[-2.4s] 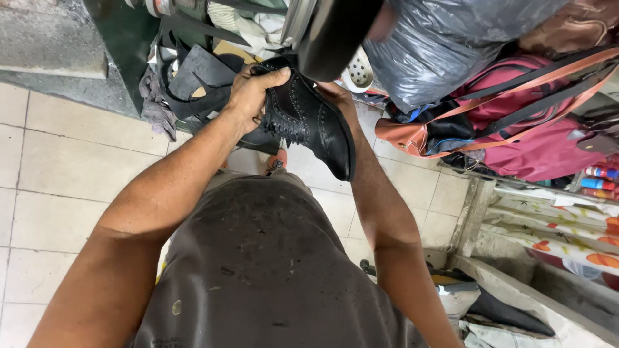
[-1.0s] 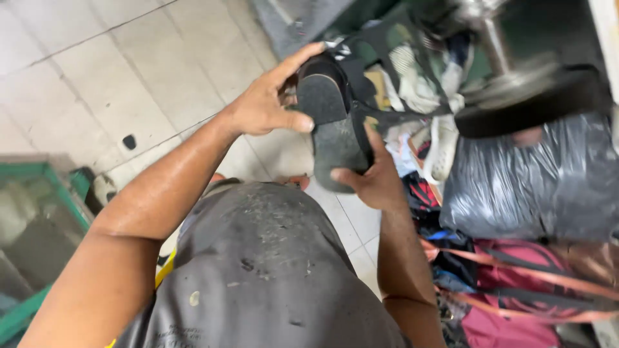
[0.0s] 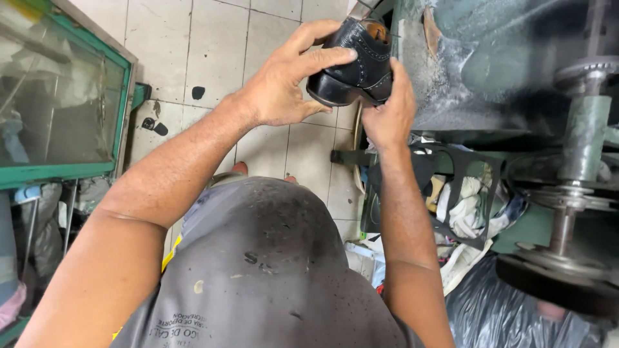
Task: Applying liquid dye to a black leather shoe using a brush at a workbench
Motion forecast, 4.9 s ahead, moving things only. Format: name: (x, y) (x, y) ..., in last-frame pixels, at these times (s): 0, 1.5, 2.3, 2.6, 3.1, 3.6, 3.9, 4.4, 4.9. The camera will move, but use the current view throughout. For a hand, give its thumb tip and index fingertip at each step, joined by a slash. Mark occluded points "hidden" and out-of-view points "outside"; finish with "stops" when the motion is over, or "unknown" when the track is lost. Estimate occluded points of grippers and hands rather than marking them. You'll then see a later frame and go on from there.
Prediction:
black leather brogue shoe: (353, 66) outside outside outside outside outside outside outside outside
left hand: (339, 99)/(350, 56) outside outside outside outside outside outside outside outside
right hand: (365, 94)/(394, 60) outside outside outside outside outside outside outside outside

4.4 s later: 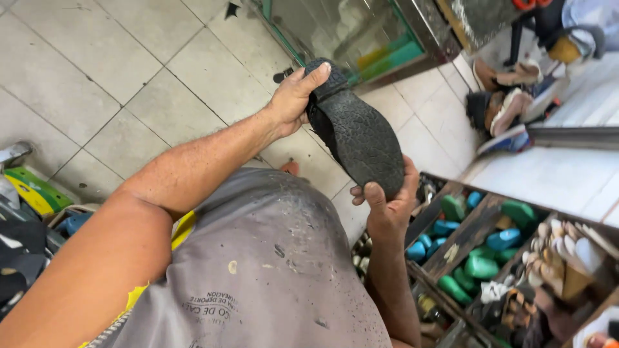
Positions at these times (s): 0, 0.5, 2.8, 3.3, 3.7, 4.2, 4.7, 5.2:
black leather brogue shoe: (354, 130) (286, 66) outside outside outside outside outside outside
left hand: (327, 67)/(325, 77) (316, 106)/(277, 48) unknown
right hand: (372, 182)/(400, 157) (334, 137)/(348, 97) unknown

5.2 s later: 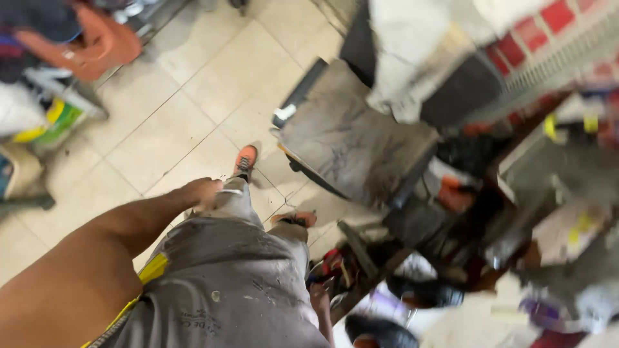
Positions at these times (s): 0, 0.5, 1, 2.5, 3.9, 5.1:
left hand: (218, 205)/(219, 194) (124, 168)/(118, 161) (92, 163)/(86, 171) (230, 80)/(233, 83) (223, 54)/(218, 73) outside
right hand: (308, 288)/(308, 290) (306, 207)/(306, 206) (233, 39)/(241, 35) outside outside outside

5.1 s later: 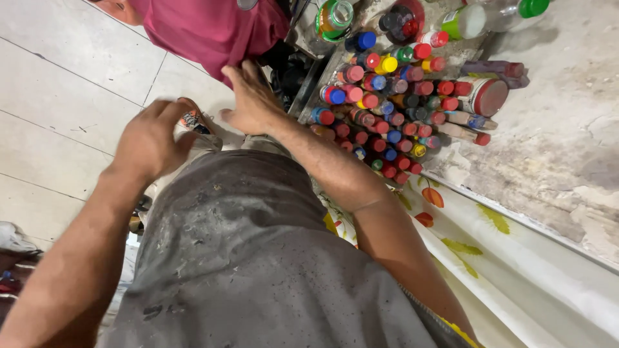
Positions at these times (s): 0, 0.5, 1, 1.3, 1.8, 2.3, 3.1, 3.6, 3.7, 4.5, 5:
maroon bag with brown flap: (213, 31) (189, 29) (179, 13) (172, 12) (162, 4) outside outside outside outside outside outside
left hand: (194, 136)/(194, 106) (243, 51)/(259, 34) (253, 50)/(269, 51) (241, 57)/(247, 42) (226, 51)/(239, 41) (216, 45)/(237, 32) (210, 34)/(241, 35) (216, 40)/(242, 31) (218, 38)/(245, 29) (216, 39)/(240, 24) (214, 34)/(241, 19)
right hand: (222, 117)/(225, 69) (246, 104)/(258, 77) (214, 86)/(219, 61) (233, 86)/(233, 77) (270, 33)/(269, 28) (255, 12)/(262, 28) (271, 24)/(268, 30) (268, 38)/(268, 40) (260, 54)/(264, 60) (271, 5)/(271, 4) (282, 4)/(276, 8)

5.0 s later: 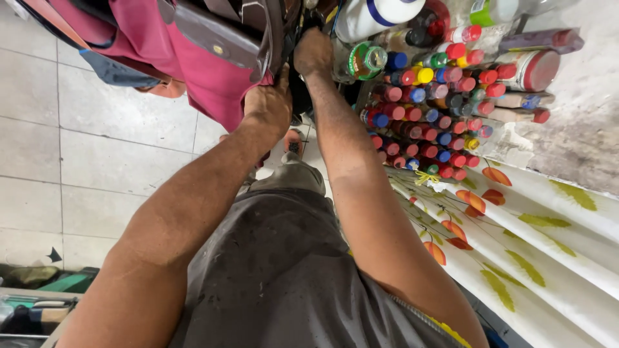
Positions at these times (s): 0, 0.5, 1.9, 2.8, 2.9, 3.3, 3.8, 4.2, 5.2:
maroon bag with brown flap: (205, 58) (201, 48) (278, 114) stops
thin wooden-handled paintbrush: hidden hidden (408, 143) (430, 184) (422, 194) (433, 219) (427, 214) (478, 131) (548, 67)
small dye bottle with blue cap: (395, 62) (395, 62) (395, 62) (395, 62) (395, 62) (395, 62) (395, 62) (395, 62) (442, 68)
left hand: (270, 107)/(285, 82) (276, 106)/(287, 85) (354, 166)/(359, 155) (374, 204)/(375, 197) (374, 224)/(371, 213) (385, 241)/(385, 235) (409, 254)/(403, 238) (368, 221)/(352, 192) (227, 240)/(216, 238)
right hand: (311, 47)/(305, 50) (308, 49)/(302, 54) (373, 184)/(369, 178) (384, 190)/(392, 182) (381, 210)/(388, 200) (389, 233)/(397, 225) (402, 237)/(406, 226) (442, 131)/(438, 129) (454, 86)/(480, 75)

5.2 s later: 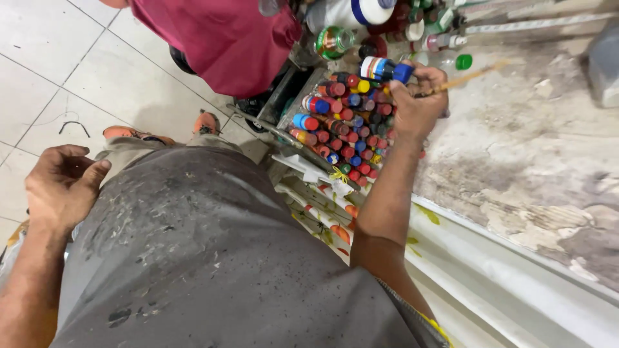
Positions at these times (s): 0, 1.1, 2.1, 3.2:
thin wooden-handled paintbrush: (455, 82) outside outside outside
small dye bottle with blue cap: (385, 71) outside outside outside
left hand: (103, 161)/(85, 156) (54, 256)/(53, 256) outside outside
right hand: (395, 80)/(416, 73) outside outside outside

